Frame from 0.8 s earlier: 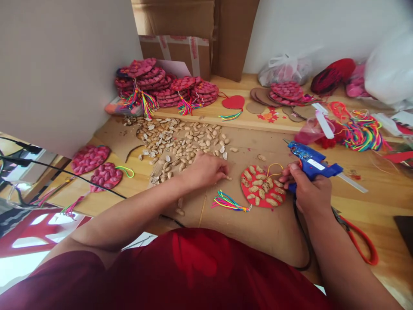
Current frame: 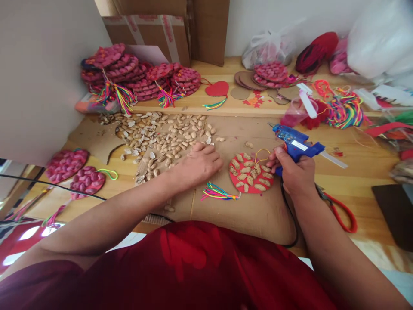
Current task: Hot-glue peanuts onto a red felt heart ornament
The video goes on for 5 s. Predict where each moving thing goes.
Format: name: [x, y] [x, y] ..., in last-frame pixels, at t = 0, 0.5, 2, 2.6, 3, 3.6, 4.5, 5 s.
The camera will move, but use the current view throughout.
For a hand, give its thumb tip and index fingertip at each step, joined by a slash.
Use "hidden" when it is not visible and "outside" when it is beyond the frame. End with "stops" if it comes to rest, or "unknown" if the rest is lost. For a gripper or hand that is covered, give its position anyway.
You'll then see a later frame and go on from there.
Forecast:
left hand: [218, 166]/[214, 168] [218, 168]/[212, 168] [232, 173]/[226, 174] [237, 176]/[234, 176] [238, 181]/[236, 178] [237, 180]/[238, 178] [160, 133]/[163, 134] [167, 138]/[172, 136]

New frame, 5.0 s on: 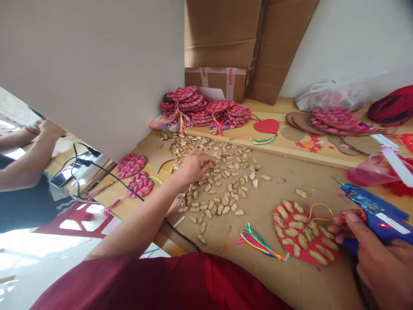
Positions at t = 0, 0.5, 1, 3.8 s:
left hand: [212, 164]/[216, 163] [214, 165]/[215, 168] [251, 205]/[246, 205] [312, 270]/[300, 262]

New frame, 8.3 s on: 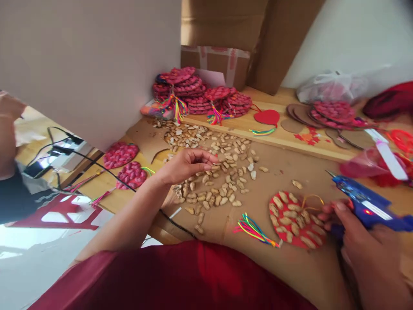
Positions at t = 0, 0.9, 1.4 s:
peanut shell: [216, 163] [254, 207] hidden
left hand: [215, 169]/[219, 163] [250, 199]/[255, 200] [252, 204]/[253, 209]

